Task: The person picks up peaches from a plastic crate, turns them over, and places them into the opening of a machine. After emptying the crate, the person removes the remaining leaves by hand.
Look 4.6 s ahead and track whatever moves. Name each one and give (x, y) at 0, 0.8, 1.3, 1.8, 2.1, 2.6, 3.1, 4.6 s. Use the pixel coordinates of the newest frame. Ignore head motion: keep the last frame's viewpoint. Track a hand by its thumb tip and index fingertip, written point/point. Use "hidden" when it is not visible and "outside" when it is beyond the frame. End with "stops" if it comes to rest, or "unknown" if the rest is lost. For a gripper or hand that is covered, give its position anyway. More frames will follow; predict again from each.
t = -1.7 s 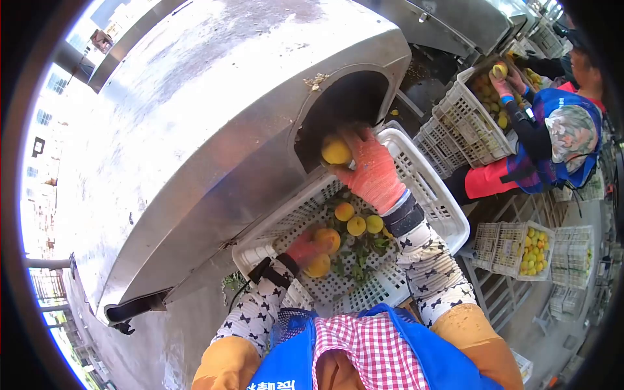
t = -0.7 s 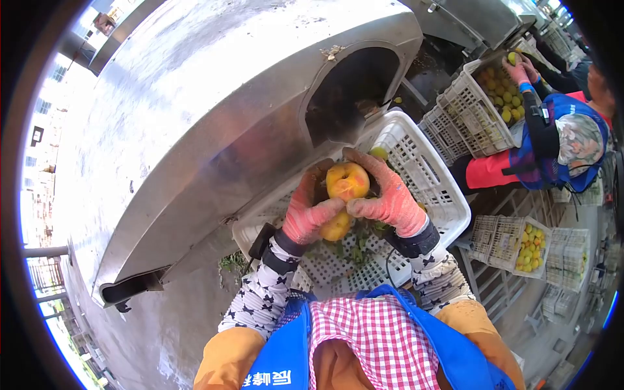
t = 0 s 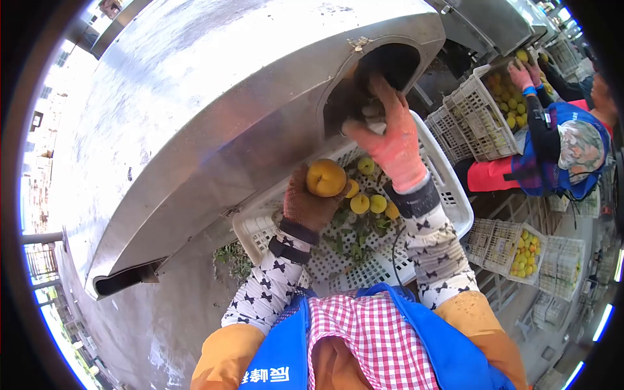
golden peach: (326, 178) (346, 83) hidden hidden hidden hidden hidden hidden
orange-yellow peach: (350, 188) hidden hidden (366, 199) (348, 199) (328, 197) (352, 185) hidden
yellow peach: (360, 204) (360, 204) (354, 216) (352, 185) (331, 191) (301, 194) (308, 187) (349, 186)
yellow-green peach: (377, 204) (377, 204) (373, 204) (390, 177) (373, 116) (351, 78) hidden hidden
left hand: (299, 164)/(316, 157) (358, 205)/(355, 179) (348, 226)/(353, 202) (325, 172)/(361, 172) (302, 182)/(339, 173) (269, 189)/(312, 176) (270, 181)/(316, 163) (324, 175)/(338, 161)
right hand: (349, 130)/(377, 82) (351, 103)/(378, 69) (374, 211)/(376, 197) (395, 201)/(389, 156) (363, 135)/(385, 93) (340, 114)/(369, 73) (353, 212)/(361, 154) (353, 205)/(354, 158)

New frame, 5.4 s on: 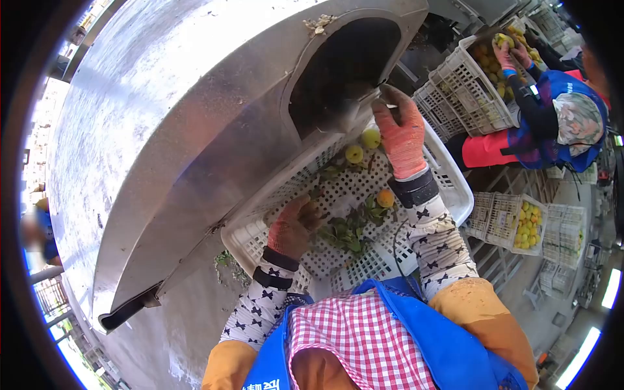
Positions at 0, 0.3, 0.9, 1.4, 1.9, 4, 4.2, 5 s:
green peach: (354, 154) (354, 154) (354, 154) (354, 154) (354, 154) hidden (367, 224) (357, 142)
green peach: (371, 138) (367, 137) (360, 179) (341, 101) hidden hidden hidden hidden
left hand: (294, 203)/(309, 199) (309, 205)/(320, 204) (339, 160)/(363, 165) (301, 191)/(314, 188) (270, 248)/(262, 247) unknown
right hand: (372, 107)/(384, 89) (371, 151)/(368, 132) (368, 194)/(369, 156) (330, 122)/(357, 81) (314, 91)/(337, 63) unknown

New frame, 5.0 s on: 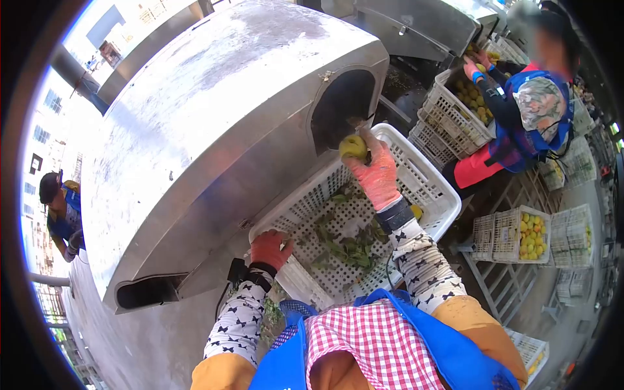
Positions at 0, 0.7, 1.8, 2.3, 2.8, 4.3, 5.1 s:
white plastic crate: (353, 219) (346, 225) (351, 219) (351, 219) (349, 224) (345, 217) (344, 234)
small orange peach: (387, 217) (387, 217) (315, 205) (342, 137) (323, 112) (351, 271) (351, 271)
yellow peach: (415, 212) (415, 212) (415, 212) hidden hidden (352, 204) hidden
left hand: (291, 242)/(285, 238) (291, 241)/(285, 237) (299, 207)/(310, 191) (305, 228)/(301, 210) (292, 244)/(286, 242) (330, 221)/(322, 191) (287, 244)/(284, 239)
right hand: (346, 160)/(363, 132) (371, 156)/(374, 144) (325, 229)/(321, 183) (335, 154)/(346, 120) (339, 122)/(343, 107) (353, 216)/(347, 172) (347, 160)/(350, 148)

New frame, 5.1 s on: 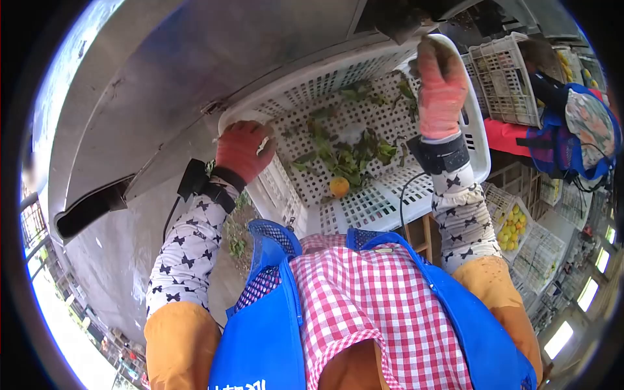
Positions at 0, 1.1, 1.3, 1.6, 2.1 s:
white plastic crate: (349, 146) (366, 130) (366, 130) (366, 130) (359, 133)
small orange peach: (339, 186) (378, 124) (403, 15) hidden hidden
left hand: (270, 142)/(267, 133) (354, 96)/(375, 99) (320, 112)/(311, 92) (283, 158)/(277, 149) (273, 157)/(241, 138)
right hand: (399, 56)/(408, 44) (377, 149)/(396, 74) (388, 31)/outside outside (463, 108)/(467, 97)

